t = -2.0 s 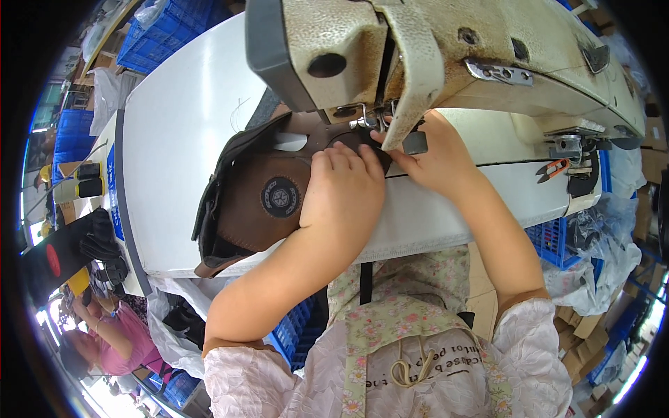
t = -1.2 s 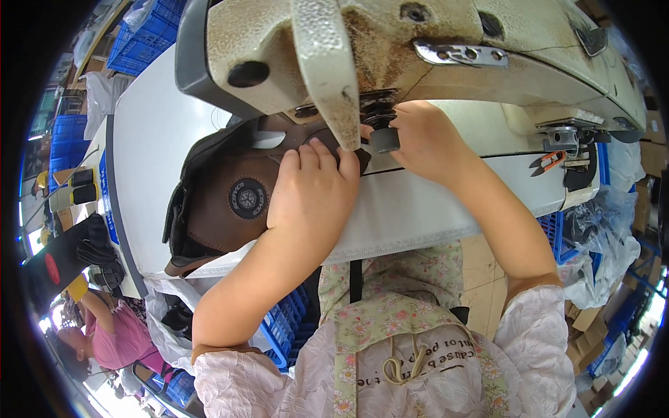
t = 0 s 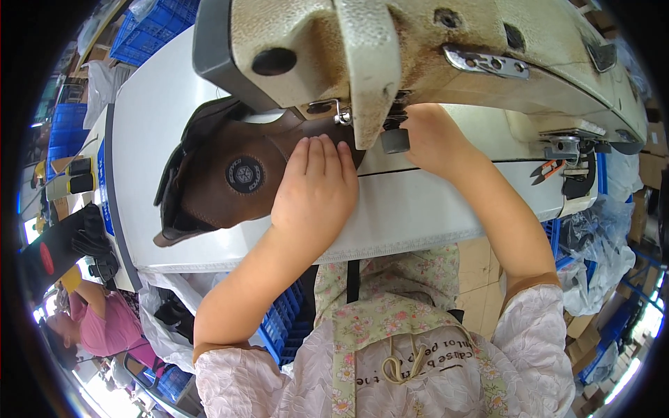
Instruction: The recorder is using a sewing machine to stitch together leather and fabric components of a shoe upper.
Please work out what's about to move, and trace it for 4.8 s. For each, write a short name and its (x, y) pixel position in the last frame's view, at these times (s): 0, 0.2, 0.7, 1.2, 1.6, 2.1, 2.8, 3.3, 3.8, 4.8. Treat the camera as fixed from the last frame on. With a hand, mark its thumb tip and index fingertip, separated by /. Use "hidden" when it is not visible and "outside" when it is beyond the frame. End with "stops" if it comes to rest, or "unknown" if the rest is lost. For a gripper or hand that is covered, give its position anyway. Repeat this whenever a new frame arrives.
brown leather shoe upper: (247, 167) (247, 161) (245, 155) (243, 149) (243, 147) (242, 146) (241, 138) (238, 130) (230, 107) (207, 83)
left hand: (335, 177)/(336, 147) (335, 174)/(336, 145) (334, 171)/(336, 146) (324, 177)/(339, 142) (338, 166)/(340, 148) (342, 163)/(336, 149) (336, 163)/(349, 145) (334, 159)/(342, 143) (327, 151)/(336, 136) (309, 141)/(329, 124)
right hand: (391, 134)/(373, 128) (389, 133)/(376, 130) (400, 132)/(379, 128) (392, 139)/(376, 133) (388, 139)/(385, 138) (382, 139)/(386, 142) (393, 142)/(391, 141) (391, 140)/(385, 139) (395, 138)/(363, 131) (378, 136)/(382, 135)

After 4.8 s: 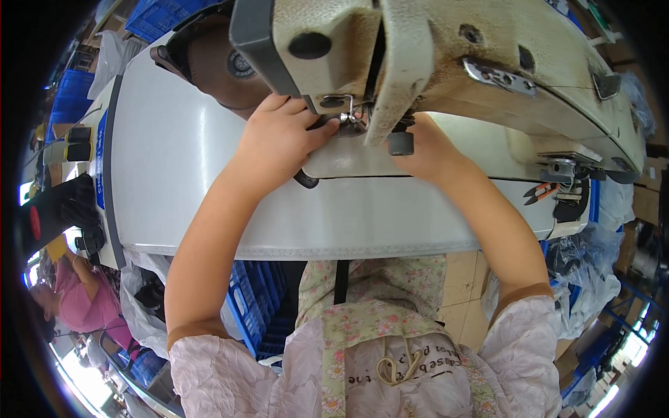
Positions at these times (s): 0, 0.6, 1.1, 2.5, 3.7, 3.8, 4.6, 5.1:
brown leather shoe upper: (222, 65) (219, 66) (217, 65) (207, 63) (233, 105) (234, 114) (262, 95) (203, 108)
orange thread snips: (540, 192) (540, 192) (540, 192) (540, 192) (448, 208) (394, 220) (378, 198) (310, 179)
left hand: (314, 137)/(335, 123) (315, 139)/(335, 123) (313, 139)/(335, 122) (302, 141)/(325, 130) (308, 131)/(312, 111) (311, 140)/(311, 118) (318, 141)/(321, 106) (246, 158)/(256, 109)
right hand: (382, 140)/(385, 141) (386, 143)/(385, 138) (383, 143)/(383, 137) (638, 144)/(627, 140) (448, 222)/(444, 206) (395, 232)/(387, 211) (347, 185)/(357, 162) (309, 134)/(282, 154)

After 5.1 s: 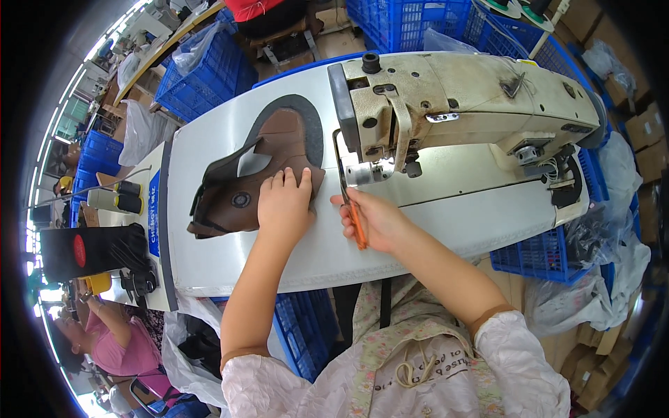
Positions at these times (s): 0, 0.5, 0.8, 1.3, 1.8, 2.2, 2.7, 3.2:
brown leather shoe upper: (261, 170) (261, 169) (257, 172) (228, 218) (226, 229) (227, 233) (219, 240) (221, 250)
orange thread snips: (354, 217) (342, 199) (345, 204) (366, 248) (347, 256) (327, 256) (343, 276) (357, 249)
left hand: (300, 210)/(304, 171) (298, 210)/(305, 170) (293, 212)/(300, 172) (185, 271)/(171, 239) (181, 295)/(164, 259) (180, 303)/(161, 270) (176, 313)/(157, 280) (178, 314)/(162, 281)
right hand: (349, 184)/(331, 202) (333, 171)/(329, 186) (336, 174)/(328, 187) (353, 221)/(336, 223) (353, 266)/(341, 235) (351, 272)/(336, 244) (356, 283)/(355, 275) (359, 263)/(348, 239)

